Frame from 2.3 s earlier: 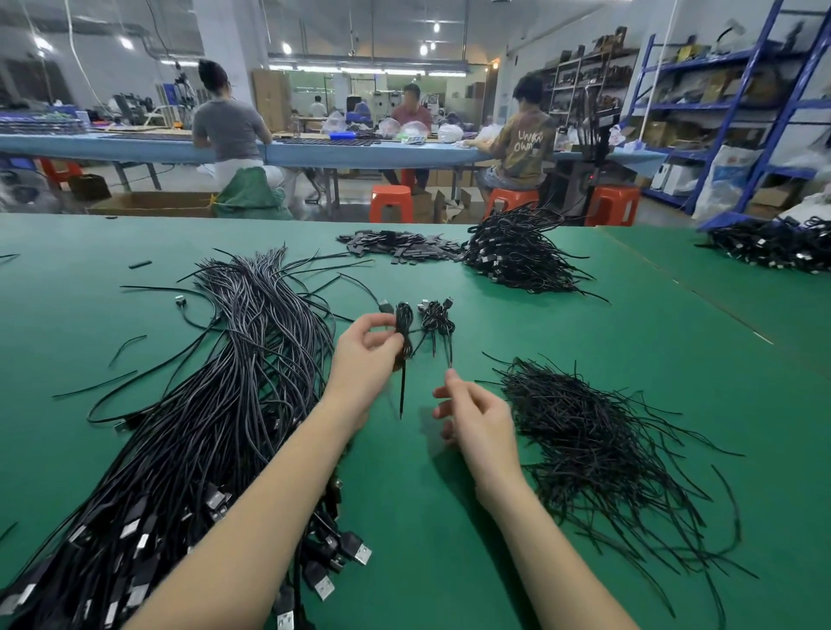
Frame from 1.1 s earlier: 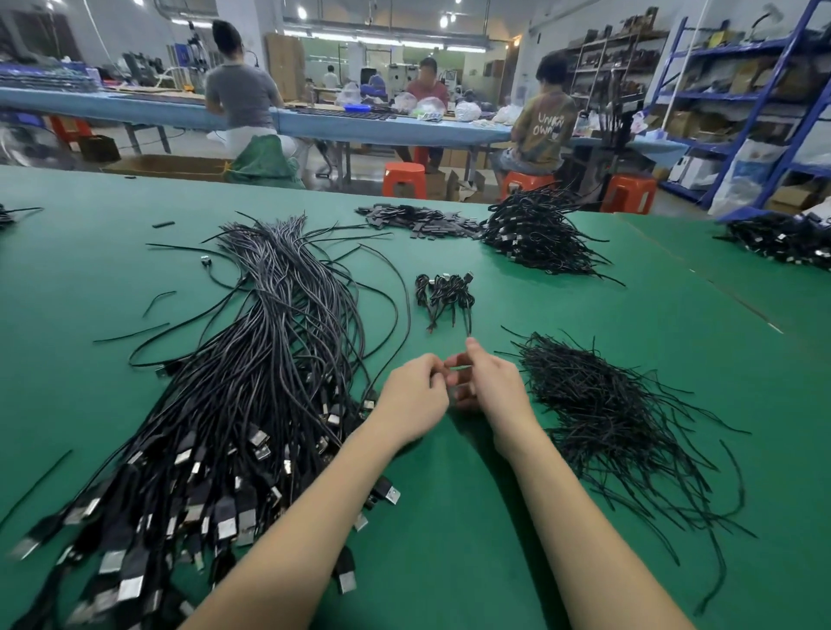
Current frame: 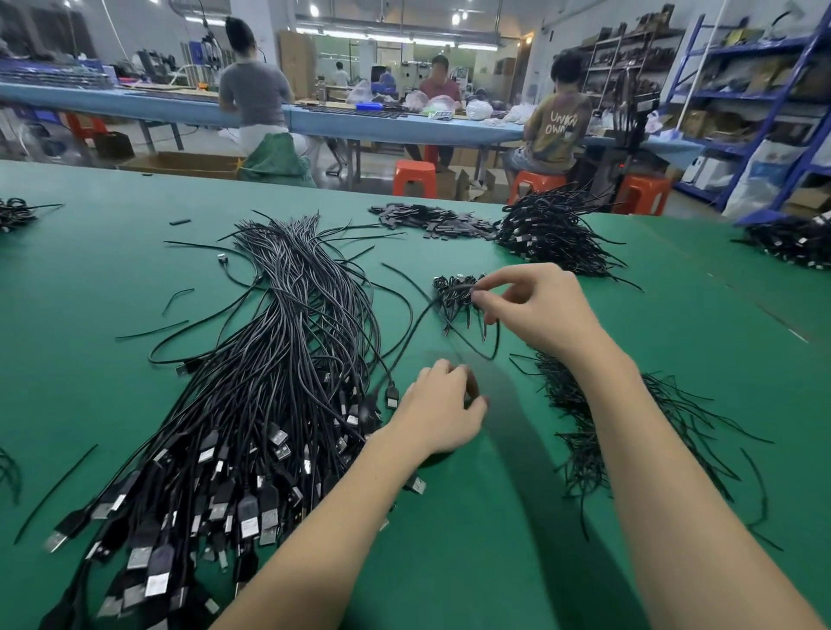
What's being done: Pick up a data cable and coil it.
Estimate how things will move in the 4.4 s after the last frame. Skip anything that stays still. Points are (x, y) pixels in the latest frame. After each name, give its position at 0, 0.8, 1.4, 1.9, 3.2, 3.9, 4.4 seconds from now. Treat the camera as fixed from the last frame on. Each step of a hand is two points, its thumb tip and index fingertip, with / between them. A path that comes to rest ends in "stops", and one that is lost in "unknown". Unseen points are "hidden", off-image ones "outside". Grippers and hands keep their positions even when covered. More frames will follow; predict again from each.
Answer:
black USB data cable: (467, 296) (501, 407) (496, 353) (449, 333) (435, 332) (436, 344) (465, 349)
left hand: (486, 393)/(472, 392) (429, 321)/(442, 331) (509, 336)/(536, 379) (418, 285)/(466, 289) (438, 289)/(481, 306) (431, 312)/(469, 327) (451, 301)/(451, 324)
right hand: (471, 290)/(470, 294) (541, 448)/(523, 450) (535, 309)/(533, 303) (471, 379)/(470, 396) (456, 386)/(485, 402) (463, 375)/(447, 369) (491, 335)/(482, 340)

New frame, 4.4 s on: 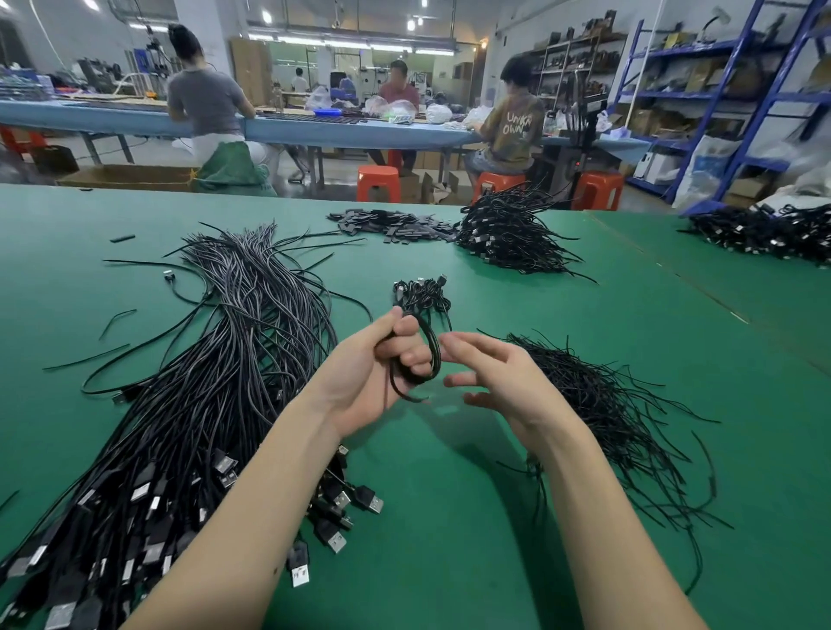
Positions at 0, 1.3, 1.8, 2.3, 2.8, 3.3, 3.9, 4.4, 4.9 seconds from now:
black USB data cable: (418, 355) (463, 356) (435, 345) (430, 344) (436, 347) (439, 342) (453, 351) (482, 388) (475, 374)
black twist tie: hidden hidden (510, 467) (477, 371) (430, 342) (437, 351) (461, 355) (486, 373) (465, 365)
left hand: (401, 306)/(401, 330) (463, 354)/(463, 352) (419, 352)/(420, 357) (419, 347)/(415, 351) (430, 343)/(429, 353) (427, 333)/(426, 352) (449, 340)/(447, 352) (481, 392)/(465, 399) (465, 375)/(458, 368)
right hand: (444, 338)/(437, 343) (458, 338)/(465, 350) (501, 466)/(503, 450) (479, 350)/(481, 350) (443, 350)/(443, 350) (443, 356)/(446, 359) (470, 363)/(458, 361) (495, 380)/(487, 382) (478, 355)/(466, 364)

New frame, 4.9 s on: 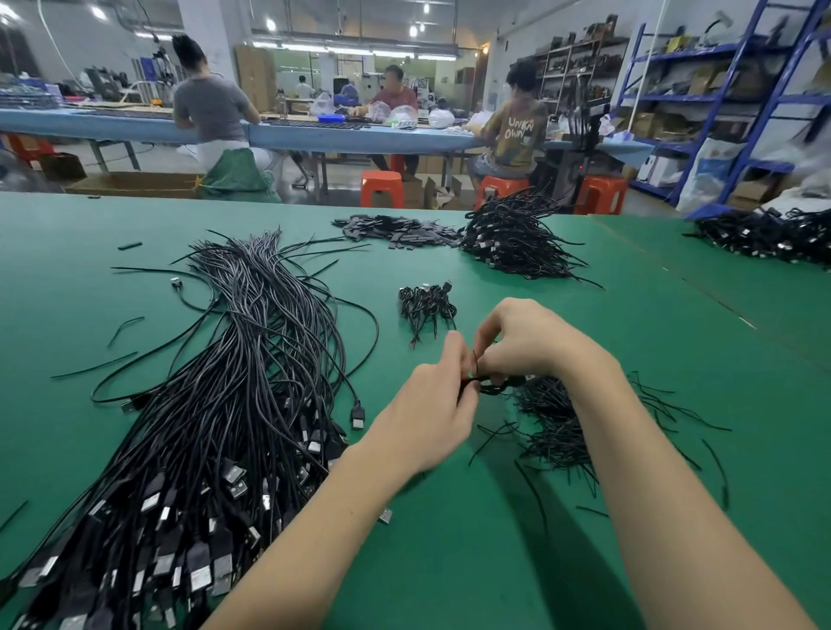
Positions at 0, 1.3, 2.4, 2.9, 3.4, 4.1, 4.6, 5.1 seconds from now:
black USB data cable: (483, 382) (432, 361) (438, 335) (423, 332) (431, 338) (410, 342) (401, 338) (405, 336)
black twist tie: (473, 373) (442, 350) (447, 338) (434, 334) (439, 346) (422, 340) stops
left hand: (473, 383)/(466, 376) (436, 364)/(441, 355) (445, 333)/(437, 304) (431, 338)/(429, 320) (440, 349)/(436, 332) (421, 345)/(421, 329) (408, 339)/(411, 330) (412, 343)/(416, 330)
right hand: (485, 362)/(474, 371) (442, 348)/(452, 362) (441, 343)/(446, 343) (439, 349)/(441, 319) (435, 354)/(444, 356) (423, 346)/(429, 354) (419, 351)/(422, 333) (415, 354)/(413, 354)

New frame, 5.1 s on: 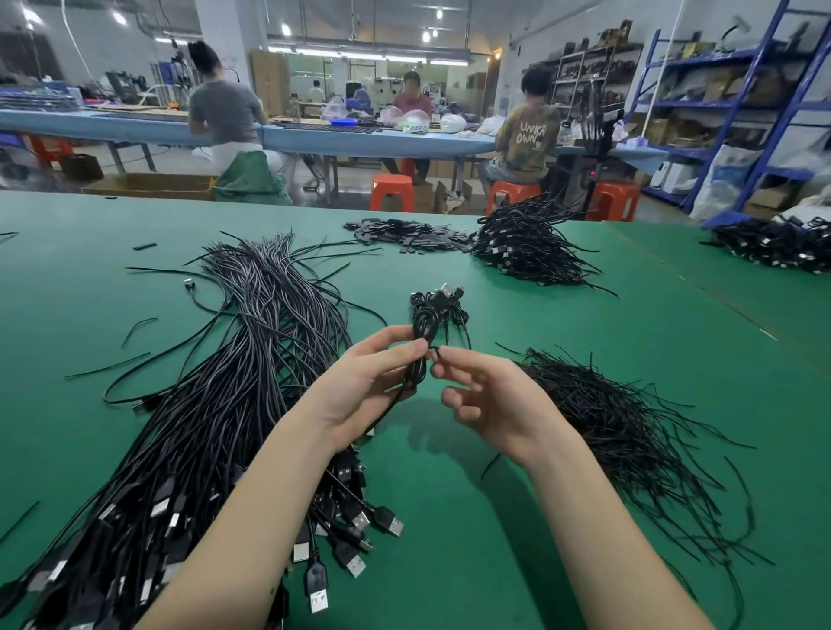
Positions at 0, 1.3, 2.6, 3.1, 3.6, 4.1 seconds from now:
black USB data cable: (421, 344) (425, 328) (431, 312) (423, 310) stops
black USB data cable: (382, 317) (382, 317) (382, 317) (382, 317) (417, 361) (421, 366)
left hand: (428, 351)/(432, 339) (431, 320)/(421, 324) (453, 334)/(443, 327) (382, 387)/(374, 371) (393, 376)/(401, 375) (351, 366)/(389, 366)
right hand: (431, 362)/(429, 362) (438, 374)/(432, 394) (442, 388)/(436, 409) (469, 365)/(462, 372) (386, 423)/(388, 423) (370, 429)/(371, 411)

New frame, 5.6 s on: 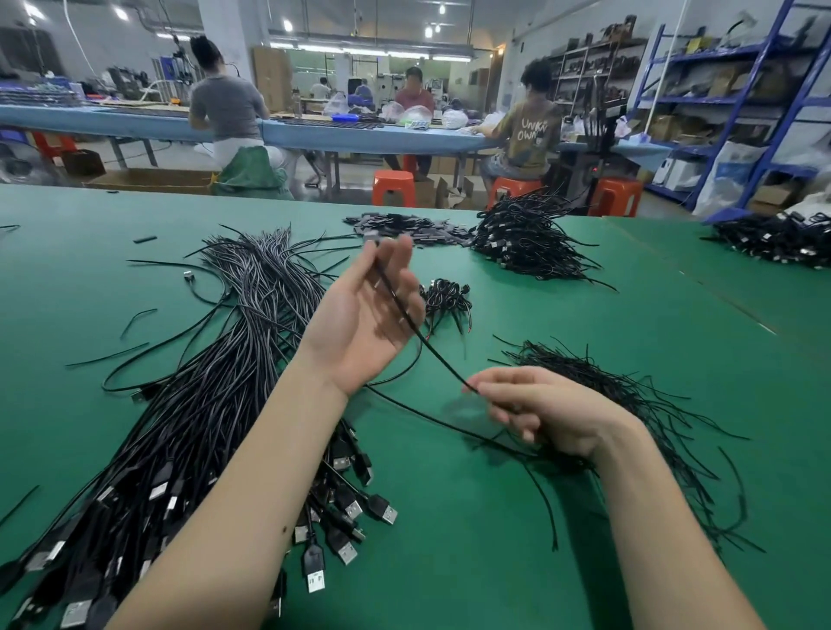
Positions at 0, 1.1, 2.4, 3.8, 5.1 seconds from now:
black USB data cable: (441, 360) (462, 355) (438, 359) (460, 313) (454, 336)
left hand: (382, 241)/(401, 243) (472, 318)/(507, 346) (441, 326)/(444, 376) (436, 307)/(451, 312) (439, 333)/(435, 335)
right hand: (472, 391)/(463, 396) (489, 325)/(489, 316) (476, 330)/(466, 320) (457, 325)/(458, 316) (499, 411)/(489, 402)

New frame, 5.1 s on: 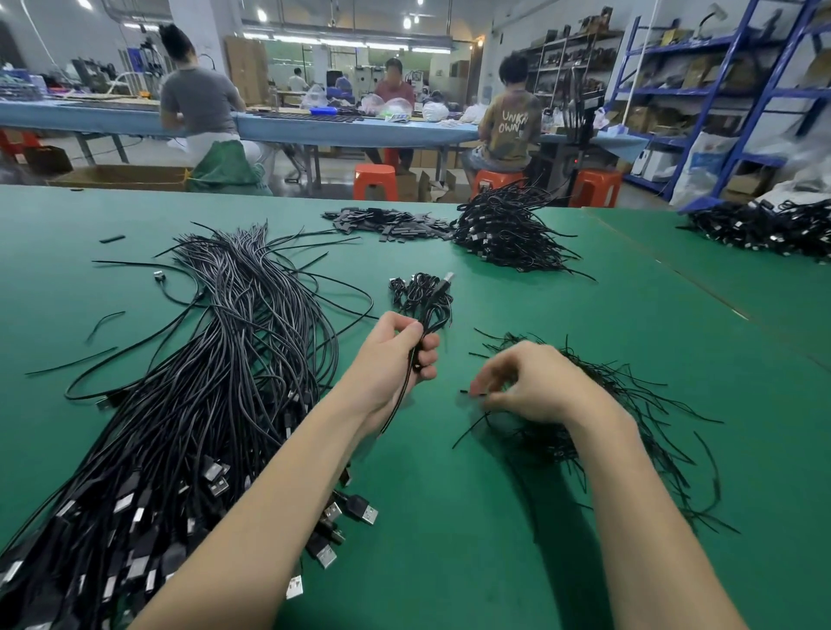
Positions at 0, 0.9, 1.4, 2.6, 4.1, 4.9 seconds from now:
black USB data cable: (421, 333) (418, 325) (427, 315) (438, 345) (429, 344) (414, 337)
black twist tie: (473, 392) (408, 310) (422, 320) (454, 342) (440, 337) (427, 323)
left hand: (418, 328)/(413, 330) (416, 319)/(415, 324) (415, 318)/(415, 328) (438, 330)/(425, 339) (437, 345)/(436, 336) (423, 320)/(416, 315)
right hand: (480, 404)/(470, 396) (430, 321)/(422, 316) (432, 330)/(419, 323) (452, 353)/(445, 354) (433, 337)/(443, 337) (429, 327)/(434, 332)

